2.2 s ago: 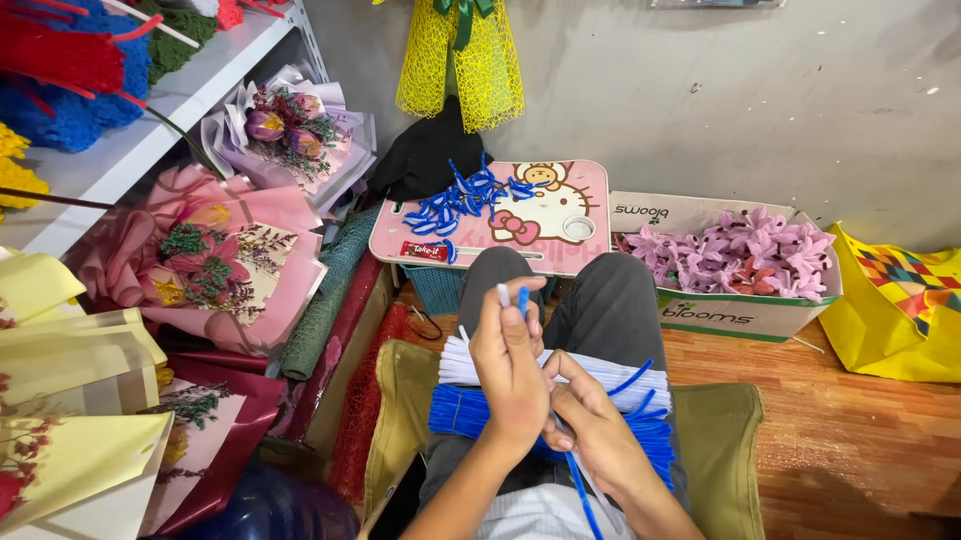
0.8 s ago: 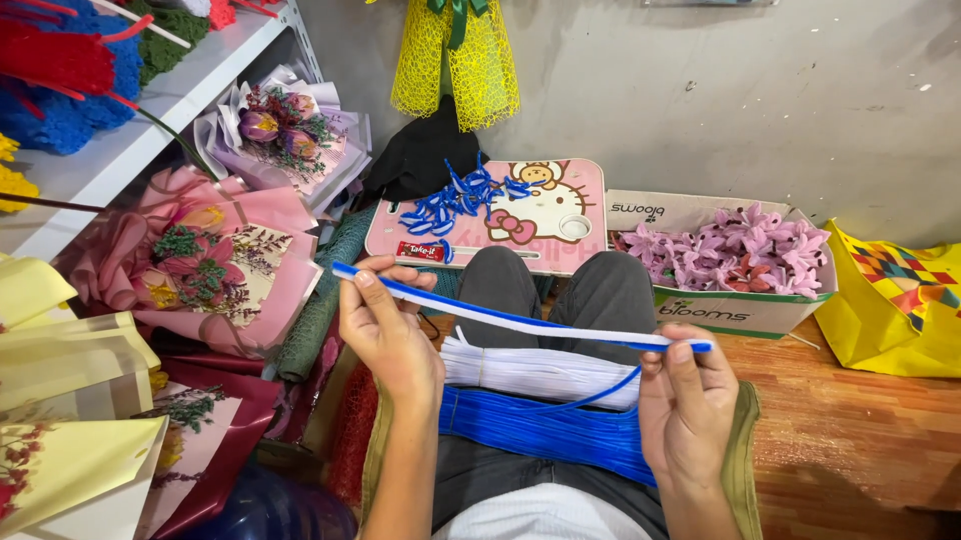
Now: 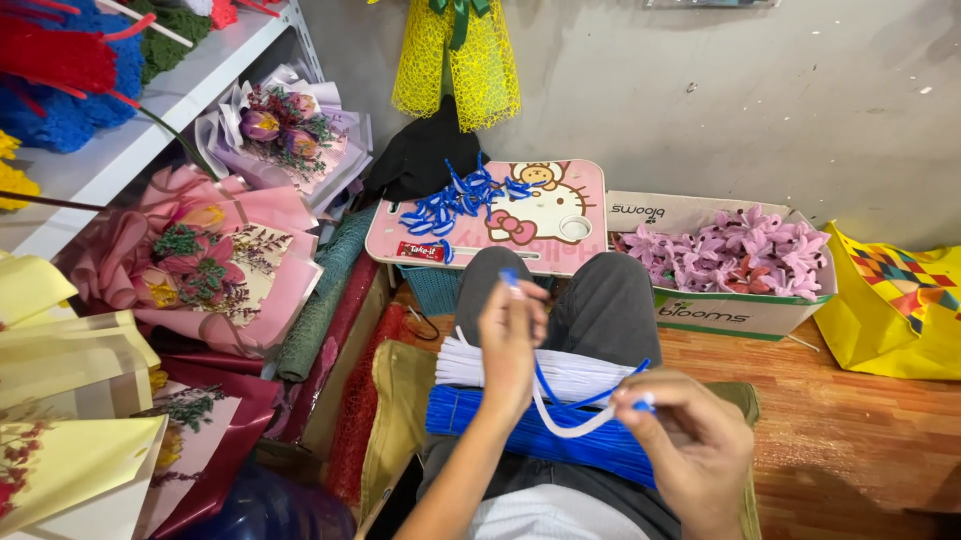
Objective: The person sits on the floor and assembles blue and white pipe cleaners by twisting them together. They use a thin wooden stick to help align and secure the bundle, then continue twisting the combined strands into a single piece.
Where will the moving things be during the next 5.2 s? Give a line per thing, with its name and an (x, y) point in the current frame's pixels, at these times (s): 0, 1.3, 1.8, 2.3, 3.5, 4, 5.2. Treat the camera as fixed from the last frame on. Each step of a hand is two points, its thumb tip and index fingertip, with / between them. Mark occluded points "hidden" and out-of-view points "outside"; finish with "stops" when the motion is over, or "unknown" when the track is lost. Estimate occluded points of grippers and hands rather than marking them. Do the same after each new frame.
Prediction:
blue and white pipe cleaner pair: (559, 420) (637, 346) (635, 346) (643, 355) (649, 376) (664, 402) (660, 411)
left hand: (523, 289)/(544, 297) (632, 365)/(649, 328) (623, 361)/(649, 328) (633, 375)/(646, 348) (643, 391)/(648, 386) (649, 412)/(665, 400) (659, 419)/(662, 402)
right hand: (620, 403)/(621, 405) (633, 351)/(647, 347) (637, 355)/(642, 347) (645, 353)/(656, 350) (656, 374)/(674, 372) (671, 395)/(693, 403) (657, 406)/(685, 408)

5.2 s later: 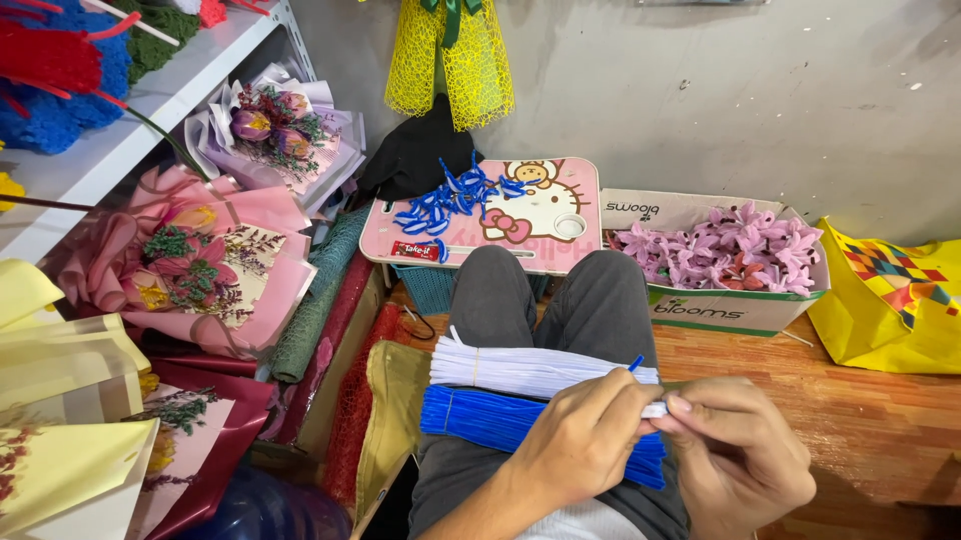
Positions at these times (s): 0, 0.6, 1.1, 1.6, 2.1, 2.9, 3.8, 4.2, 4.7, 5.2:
blue and white pipe cleaner pair: (653, 409) (653, 382) (653, 380) (639, 392) (644, 390) (626, 364) (501, 385) (517, 371) (494, 375) (496, 376)
left hand: (653, 417)/(655, 401) (643, 387)/(641, 388) (653, 397)/(628, 405) (631, 391)/(639, 400) (632, 401)/(638, 417) (631, 374)/(636, 409) (432, 323)/(461, 339) (426, 323)/(454, 343) (392, 318)/(425, 335) (402, 312)/(433, 333)
right hand: (650, 404)/(678, 406) (650, 390)/(658, 391) (654, 387)/(676, 373) (647, 385)/(654, 393) (654, 390)/(663, 388) (655, 389)/(658, 359) (528, 421)/(536, 417) (549, 394)/(554, 394) (521, 416)/(527, 406) (524, 410)/(543, 411)

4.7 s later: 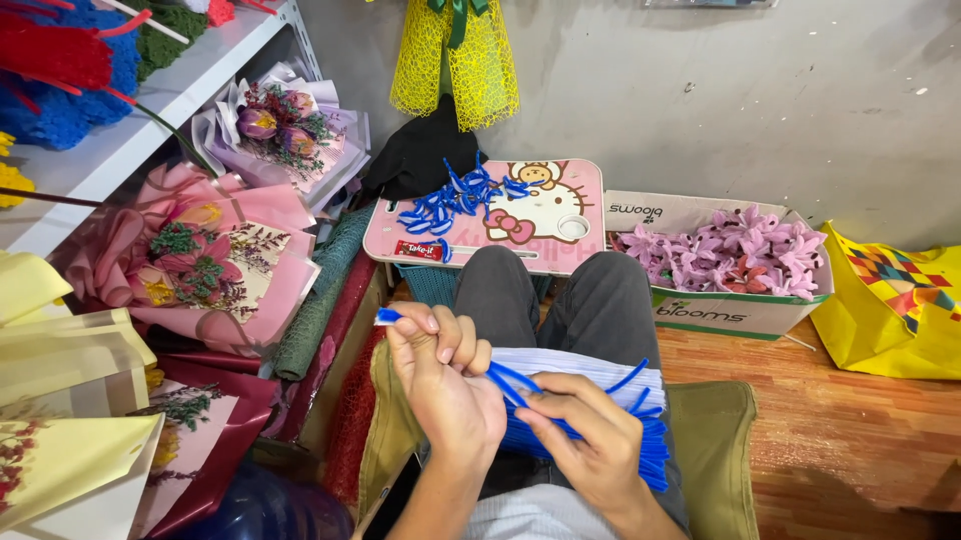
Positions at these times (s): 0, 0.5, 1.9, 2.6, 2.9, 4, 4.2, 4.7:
blue and white pipe cleaner pair: (499, 375) (501, 375) (501, 371) (537, 372) (539, 378) (543, 371) (546, 376) (535, 377)
left hand: (398, 317)/(431, 334) (408, 311)/(439, 332) (416, 318)/(447, 340) (538, 299)/(576, 301) (542, 303)/(578, 302) (535, 296)/(571, 292) (533, 297)/(571, 296) (527, 299)/(563, 304)
right hand: (525, 416)/(531, 406) (528, 410)/(547, 411) (535, 382)/(556, 396) (556, 393)/(539, 391) (556, 395)/(542, 391) (731, 348)/(697, 352) (571, 376)/(565, 364) (560, 408)/(533, 401)

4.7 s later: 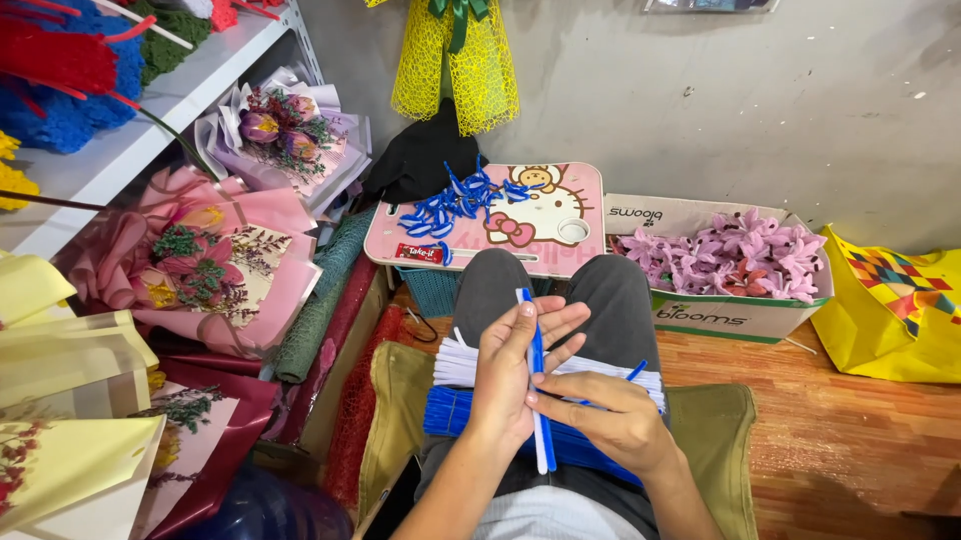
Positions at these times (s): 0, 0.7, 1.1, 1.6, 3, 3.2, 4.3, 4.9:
blue and white pipe cleaner pair: (536, 378) (558, 363) (581, 342) (590, 334) (573, 390) (564, 391) (554, 381) (549, 335)
left hand: (528, 301)/(564, 306) (559, 310)/(591, 317) (580, 323)/(613, 326) (603, 340)/(616, 344) (570, 365)/(602, 400) (570, 374)/(589, 405) (560, 376)/(577, 410) (551, 337)/(564, 366)
right hand: (560, 409)/(534, 402) (565, 379)/(552, 388) (575, 367)/(568, 366) (588, 363)/(581, 342) (597, 375)/(598, 375) (599, 374)/(585, 383) (601, 389)/(611, 368) (599, 387)/(594, 400)

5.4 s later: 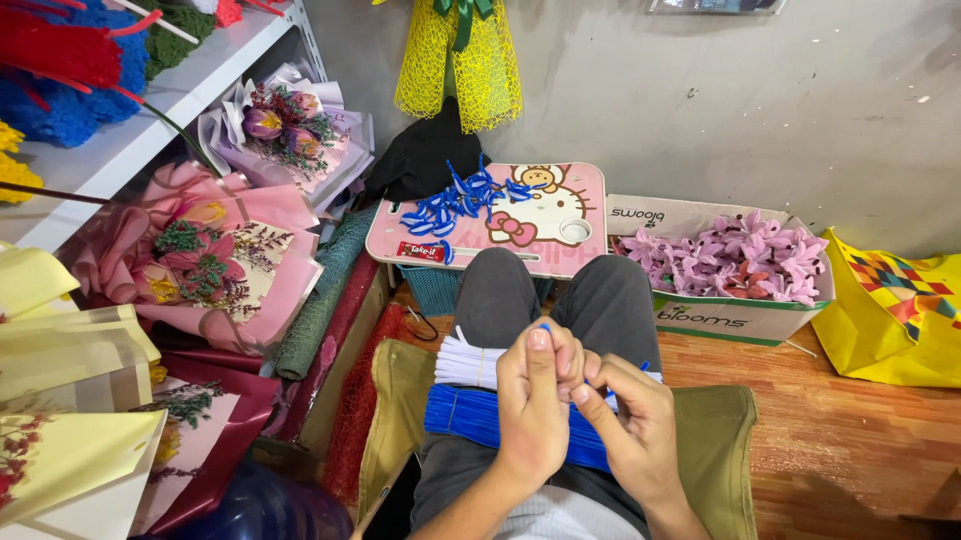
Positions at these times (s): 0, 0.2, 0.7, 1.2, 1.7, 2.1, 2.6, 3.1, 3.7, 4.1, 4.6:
blue and white pipe cleaner pair: (547, 330) (540, 319) (567, 354) (592, 334) (590, 331) (586, 327) (581, 318) (525, 298) (512, 313) (520, 316) (563, 341)
single blue pipe cleaner: hidden hidden hidden (587, 400) (587, 400) (587, 400) (587, 400) (587, 400) (587, 400) (591, 391) (590, 342)
left hand: (534, 330)/(564, 377) (527, 312)/(548, 363) (546, 316)/(581, 345) (562, 314)/(600, 314) (585, 328)/(596, 325) (593, 328)/(591, 328) (593, 322)/(603, 317) (529, 293)/(535, 290) (512, 308)/(517, 309) (516, 315)/(519, 315) (573, 348)/(577, 347)
right hand: (575, 386)/(574, 400) (574, 383)/(569, 401) (580, 376)/(576, 387) (614, 358)/(612, 384) (599, 352)/(609, 345) (608, 347)/(611, 344) (611, 339)/(610, 338) (564, 343)/(562, 340) (535, 402)/(540, 396) (554, 416)/(564, 416) (659, 350)/(646, 342)

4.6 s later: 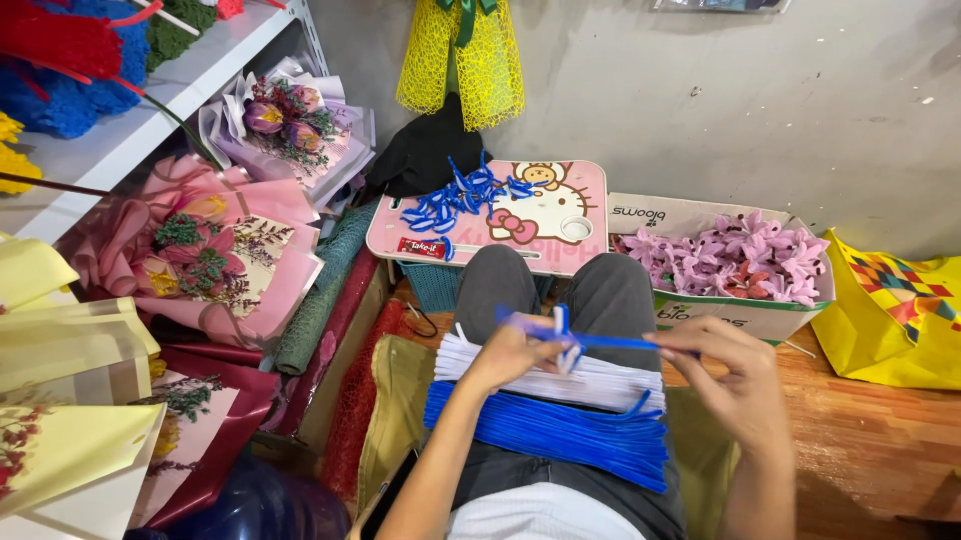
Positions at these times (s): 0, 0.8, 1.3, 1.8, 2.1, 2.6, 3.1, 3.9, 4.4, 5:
blue and white pipe cleaner pair: (565, 339) (588, 333) (597, 333) (491, 286) (441, 290) (382, 344) (401, 369) (379, 376) (375, 324) (385, 284)
single blue pipe cleaner: (598, 341) (591, 367) (597, 365) (556, 307) (522, 308) hidden hidden hidden hidden (469, 309)
left hand: (574, 346)/(578, 345) (595, 341)/(591, 355) (615, 348)/(602, 352) (496, 286)/(519, 289) (440, 294)/(469, 288) (394, 336)/(414, 319) (416, 362)/(431, 335) (393, 368)/(404, 341) (391, 326)/(419, 311) (375, 282)/(405, 282)
right hand: (661, 349)/(649, 341) (592, 370)/(594, 369) (594, 362)/(601, 370) (619, 347)/(592, 333) (590, 363)/(557, 344) (549, 373)/(539, 376) (534, 384)/(530, 388) (530, 394)/(536, 400) (530, 391)/(531, 395) (538, 375)/(534, 383)

